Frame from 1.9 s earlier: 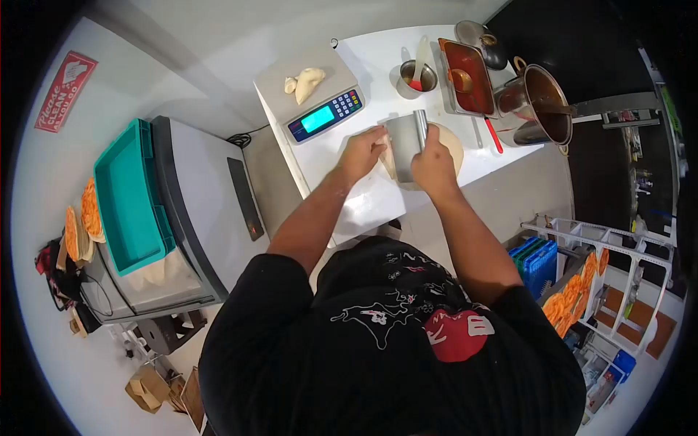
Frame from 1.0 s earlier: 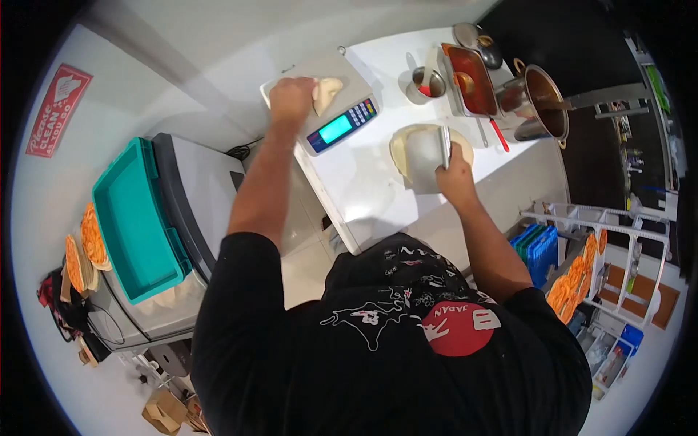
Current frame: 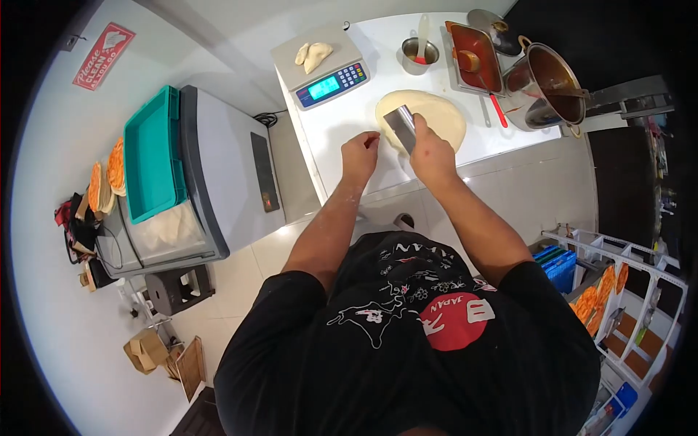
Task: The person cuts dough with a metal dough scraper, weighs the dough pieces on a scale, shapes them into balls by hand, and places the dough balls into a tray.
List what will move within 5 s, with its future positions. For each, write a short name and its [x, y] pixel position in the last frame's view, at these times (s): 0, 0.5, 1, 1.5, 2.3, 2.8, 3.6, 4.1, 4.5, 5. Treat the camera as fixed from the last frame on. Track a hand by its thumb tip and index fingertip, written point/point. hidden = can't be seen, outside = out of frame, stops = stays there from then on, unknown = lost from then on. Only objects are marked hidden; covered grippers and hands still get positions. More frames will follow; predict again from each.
metal dough scraper: [401, 128] [368, 112] [386, 115] [415, 133] [394, 131] [386, 138] [448, 146] [445, 145] [430, 153] [357, 116]
thin strip of dough: [388, 136] [376, 138] [303, 45] hidden hidden hidden hidden hidden hidden hidden
thin strip of dough: hidden hidden hidden hidden [384, 138] [364, 136] hidden hidden hidden hidden
left hand: [378, 142]/[376, 133] [378, 142]/[376, 132] [296, 40]/[297, 35] [376, 129]/[375, 112] [382, 138]/[378, 131] [360, 132]/[358, 126] [332, 113]/[332, 108] [376, 131]/[374, 121] [381, 107]/[379, 94] [302, 56]/[296, 48]
right hand: [421, 144]/[419, 117] [383, 134]/[385, 111] [403, 125]/[410, 98] [429, 147]/[436, 124] [409, 145]/[408, 122] [397, 140]/[400, 125] [459, 154]/[467, 139] [460, 154]/[464, 145] [442, 161]/[448, 152] [371, 122]/[380, 109]

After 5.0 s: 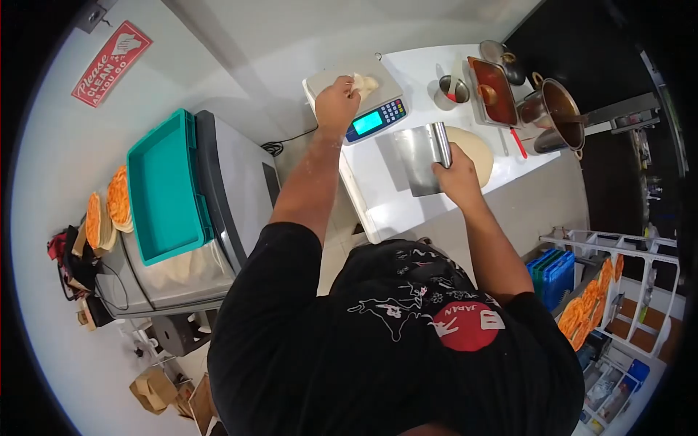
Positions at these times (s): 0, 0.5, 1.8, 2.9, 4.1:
metal dough scraper: [422, 158] [343, 91] [477, 155] [337, 90] [395, 173]
small dough portion: [363, 85] [338, 105] [375, 89] [336, 105] [359, 83]
left hand: [356, 90]/[350, 81] [331, 111]/[327, 104] [404, 165]/[398, 158] [337, 112]/[335, 107] [354, 87]/[340, 75]
right hand: [437, 165]/[442, 152] [362, 104]/[365, 92] [493, 156]/[490, 143] [354, 92]/[354, 82] [372, 84]/[376, 70]

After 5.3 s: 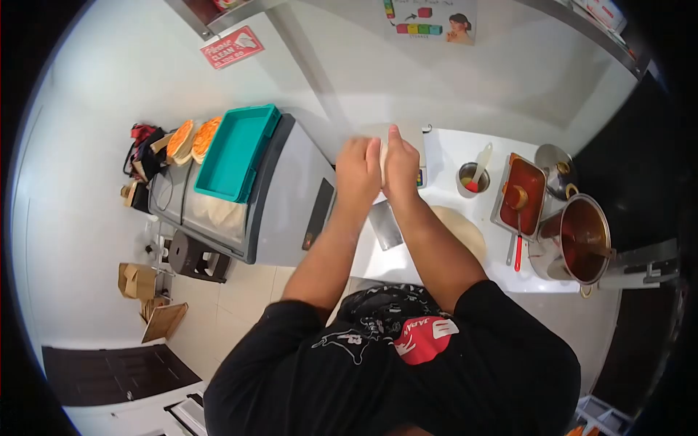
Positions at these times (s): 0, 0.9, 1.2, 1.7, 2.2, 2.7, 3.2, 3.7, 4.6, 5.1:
small dough portion: [383, 162] [383, 182] [373, 179] [380, 192] [368, 186] [368, 164] [359, 149] [356, 148] [342, 152] [377, 153]
left hand: [368, 131]/[362, 137] [369, 155]/[378, 176] [343, 158]/[367, 170] [355, 159]/[352, 166] [336, 158]/[360, 168] [335, 124]/[357, 142] [319, 124]/[339, 138] [337, 117]/[344, 128] [346, 136]/[356, 134] [350, 162]/[340, 139]
right hand: [393, 128]/[381, 140] [399, 154]/[380, 159] [403, 139]/[382, 141] [390, 161]/[371, 170] [387, 129]/[377, 116] [384, 114]/[373, 103] [367, 130]/[359, 128] [375, 103]/[354, 106] [367, 125]/[362, 107] [402, 115]/[361, 106]

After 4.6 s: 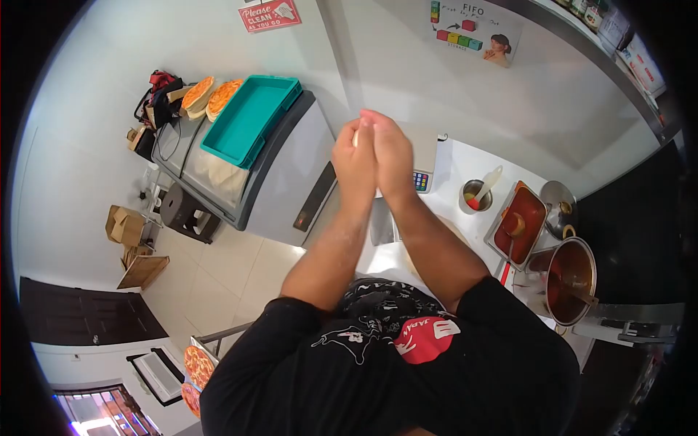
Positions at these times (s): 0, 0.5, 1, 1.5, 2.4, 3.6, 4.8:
small dough portion: [357, 141] [391, 149] [379, 139] [393, 143] [368, 127] [394, 136] [302, 99]
left hand: [364, 126]/[374, 127] [364, 152]/[358, 127] [330, 118]/[350, 100] [375, 170]/[377, 142] [309, 93]/[335, 90] [376, 113]/[382, 106] [295, 86]/[307, 91]
right hand: [388, 120]/[387, 102] [424, 119]/[386, 101] [407, 103]/[364, 85] [423, 115]/[393, 105] [382, 89]/[367, 78] [447, 161]/[441, 162] [337, 117]/[337, 114]

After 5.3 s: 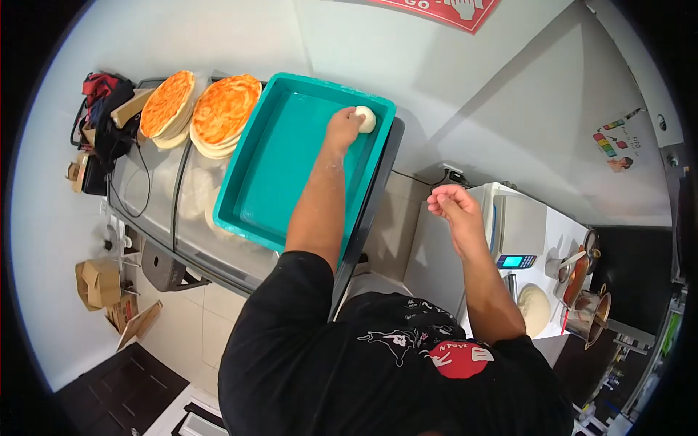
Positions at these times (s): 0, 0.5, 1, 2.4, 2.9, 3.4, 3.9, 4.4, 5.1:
metal dough scraper: [510, 287] [510, 287] [493, 307] [315, 106] [423, 198] [555, 358] [551, 414] [594, 392] [624, 370]
left hand: [357, 109]/[352, 108] [489, 187]/[490, 169] [510, 280]/[512, 274] [308, 105]/[294, 104] [417, 203]/[401, 164] [560, 366]/[569, 345] [554, 417]/[562, 409] [598, 393]/[601, 388] [625, 371]/[629, 366]
right hand: [441, 194]/[434, 192] [523, 209]/[501, 199] [502, 305]/[507, 296] [408, 185]/[402, 161] [460, 232]/[455, 231] [542, 379]/[541, 378] [551, 420]/[550, 418] [586, 409]/[586, 408] [618, 397]/[618, 396]

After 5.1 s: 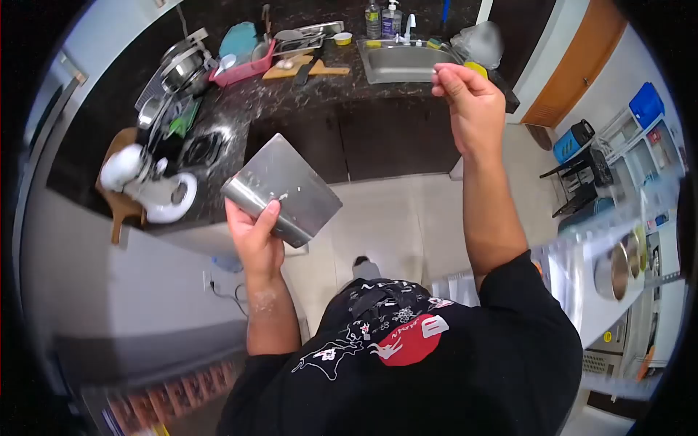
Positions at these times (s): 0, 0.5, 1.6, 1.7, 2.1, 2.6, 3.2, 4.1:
metal dough scraper: [282, 190] [360, 41] [382, 35] [383, 33] [380, 35] [386, 30] [438, 36] [477, 41]
faucet handle: [397, 39] [397, 39] [397, 39] [397, 39] [397, 39] [400, 34] [424, 14] hidden
yellow cloth: [477, 70] [477, 70] [477, 70] [477, 70] [477, 70] [477, 70] [479, 75] [481, 29]
left hand: [274, 199]/[245, 170] [359, 40]/[343, 34] [382, 33]/[370, 30] [383, 32]/[370, 28] [381, 34]/[367, 30] [387, 29]/[375, 25] [439, 34]/[432, 28] [473, 38]/[477, 33]
right hand: [443, 69]/[437, 65] [420, 63]/[418, 56] [409, 67]/[410, 70] [409, 65]/[409, 67] [400, 43]/[397, 43] [404, 49]/[402, 48] [481, 72]/[484, 76] [474, 142]/[478, 152]

